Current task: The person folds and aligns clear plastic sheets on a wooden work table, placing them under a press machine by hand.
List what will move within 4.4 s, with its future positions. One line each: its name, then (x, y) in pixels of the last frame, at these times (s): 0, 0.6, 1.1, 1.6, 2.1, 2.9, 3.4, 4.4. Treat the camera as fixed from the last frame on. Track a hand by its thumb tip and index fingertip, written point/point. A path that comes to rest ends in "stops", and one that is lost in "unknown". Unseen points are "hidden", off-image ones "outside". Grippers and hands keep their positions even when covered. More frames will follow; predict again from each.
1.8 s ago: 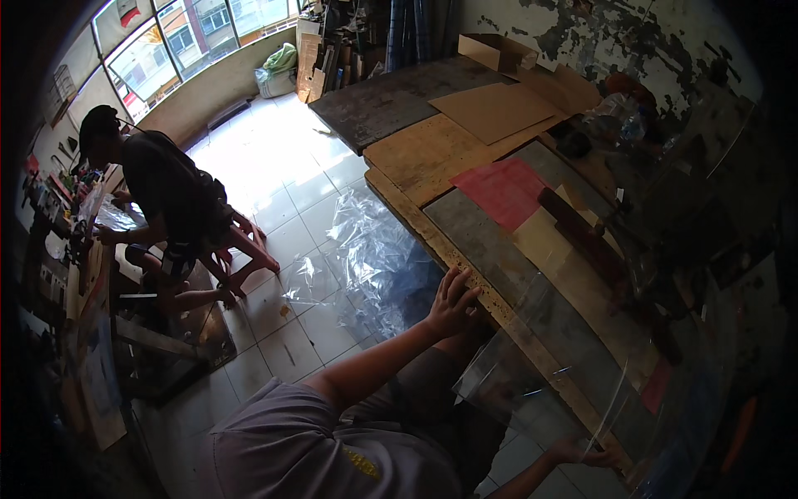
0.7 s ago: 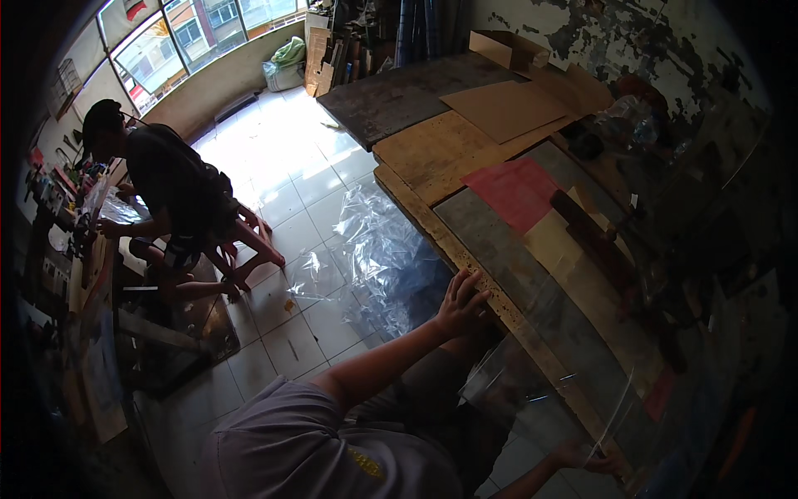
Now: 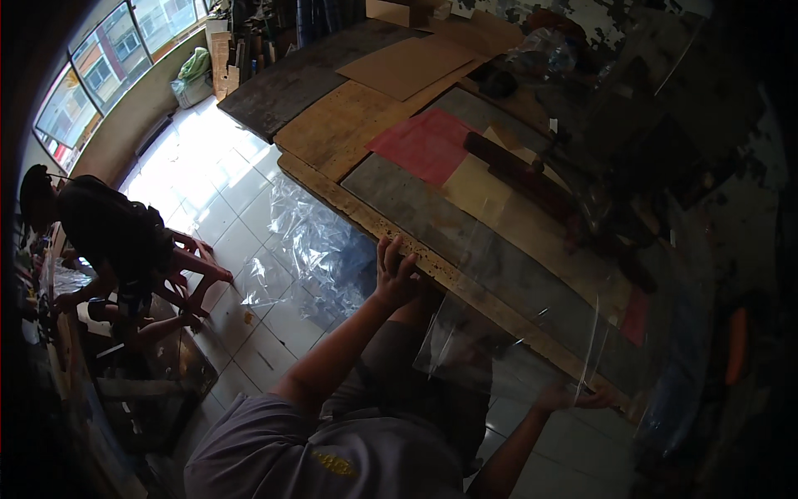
clear plastic sheet: (524, 322) (522, 317) (524, 316) (529, 303) (530, 301) (537, 387) (522, 412) (527, 382)
left hand: (426, 270)/(409, 254) (432, 271)/(407, 253) (430, 267)/(412, 252) (426, 267)/(421, 251) (421, 271)/(423, 247) (439, 314)/(471, 273) (418, 332)/(450, 311) (506, 313)/(518, 276)
right hand: (572, 370)/(605, 387) (576, 369)/(605, 389) (581, 376)/(607, 389) (622, 368)/(620, 354) (588, 324)/(596, 315) (579, 447)/(588, 440) (568, 459)/(584, 451) (596, 427)/(599, 421)

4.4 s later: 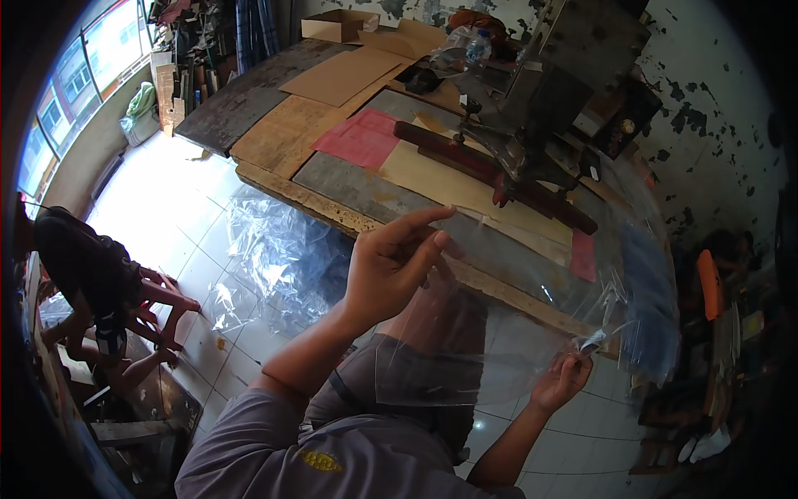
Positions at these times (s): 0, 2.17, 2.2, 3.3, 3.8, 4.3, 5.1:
clear plastic sheet: (486, 318) (471, 274) (470, 274) (469, 276) stops
left hand: (443, 241)/(447, 211) (417, 188)/(417, 174) (417, 187)/(417, 173) (407, 175)/(407, 181) (403, 178)/(403, 185) stops
right hand: (572, 360)/(573, 355) (546, 268)/(557, 247) (544, 270)/(556, 248) (534, 292)/(559, 268) (531, 294)/(553, 274) (530, 294)/(561, 256) (529, 302)/(552, 269)

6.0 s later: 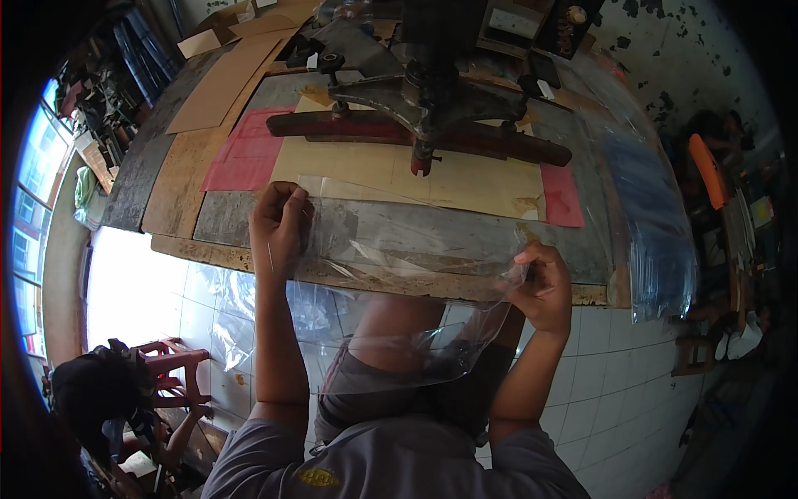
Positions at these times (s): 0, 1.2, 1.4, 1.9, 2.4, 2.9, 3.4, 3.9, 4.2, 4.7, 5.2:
clear plastic sheet: (405, 289) (404, 287) (403, 287) (402, 284) (408, 305) (410, 323) (367, 334) (291, 329) (288, 322) (289, 327) (294, 326)
left hand: (299, 189)/(303, 196) (300, 187)/(303, 196) (301, 188)/(304, 196) (301, 187)/(302, 184) (340, 351)/(386, 309) (486, 312)/(486, 253) (405, 342)/(430, 281) (260, 356)/(291, 340) (256, 351)/(280, 334) (291, 376)/(274, 303) (291, 349)/(300, 332)
right hand: (501, 289)/(518, 260) (497, 281)/(526, 220) (496, 281)/(525, 220) (501, 269)/(521, 217) (500, 264)/(514, 219) (502, 270)/(518, 218) (441, 330)/(448, 292) (352, 356)/(342, 324) (356, 348)/(344, 330) (367, 337)/(356, 323) (367, 345)/(352, 327)

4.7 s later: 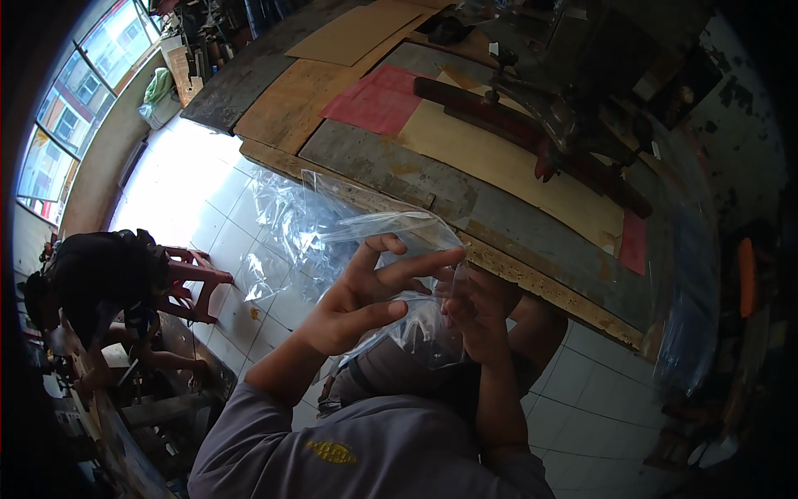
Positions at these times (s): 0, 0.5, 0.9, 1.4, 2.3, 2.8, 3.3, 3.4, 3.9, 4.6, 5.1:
clear plastic sheet: (389, 268) (394, 269) (403, 283) (371, 305) (432, 365) (445, 364) (448, 365) (448, 365) (456, 361) (528, 323) (521, 299)
left hand: (398, 310)/(403, 236) (396, 287)/(411, 273) (345, 244)/(351, 238) (362, 296)/(331, 269) (493, 329)/(502, 311) (503, 320)/(515, 308) (514, 313)/(512, 302) (511, 315)/(512, 302) (473, 300)/(473, 286) (468, 227)/(453, 212) (489, 198)/(487, 165)
right hand: (447, 304)/(439, 289) (447, 311)/(437, 290) (418, 386)/(453, 287) (423, 388)/(429, 314) (492, 335)/(515, 299) (515, 319)/(531, 302) (508, 328)/(528, 304) (507, 328)/(527, 303) (543, 306)/(557, 296) (657, 270)/(651, 266) (630, 250)/(619, 251)

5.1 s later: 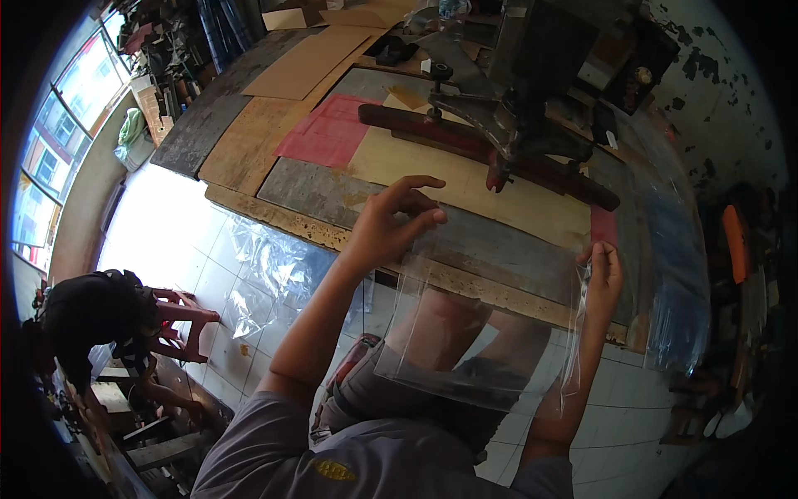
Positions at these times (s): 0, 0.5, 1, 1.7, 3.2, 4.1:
clear plastic sheet: (489, 312) (485, 313) (478, 317) (477, 314) (474, 331) (477, 331)
left hand: (440, 217)/(436, 185) (436, 212)/(435, 190) (426, 202)/(435, 188) (413, 190)/(424, 181) (409, 190)/(418, 178) (414, 195)/(421, 182)
right hand: (599, 245)/(589, 248) (598, 248)/(590, 248) (598, 251)/(590, 250) (596, 256)/(597, 236) (600, 267)/(599, 264) (601, 272)/(601, 263)

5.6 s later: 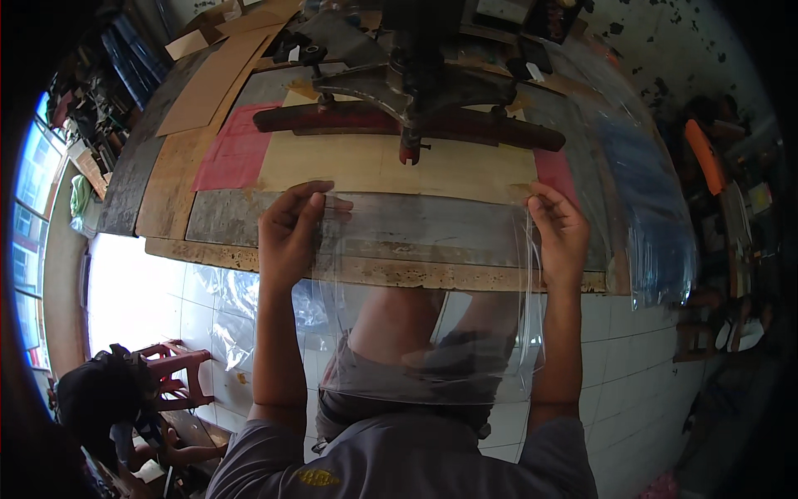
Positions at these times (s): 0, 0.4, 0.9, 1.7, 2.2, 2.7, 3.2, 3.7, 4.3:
clear plastic sheet: (430, 302) (431, 300) (427, 305) (422, 345) (421, 343) (409, 326) (409, 236) (411, 251) (405, 251)
right hand: (533, 199)/(532, 189) (535, 200)/(535, 195) (536, 210)/(533, 204) (524, 292)/(526, 295) (523, 287)/(523, 290) (537, 201)/(537, 200) (495, 165)/(502, 164) (503, 173)/(503, 168) (508, 178)/(502, 164)

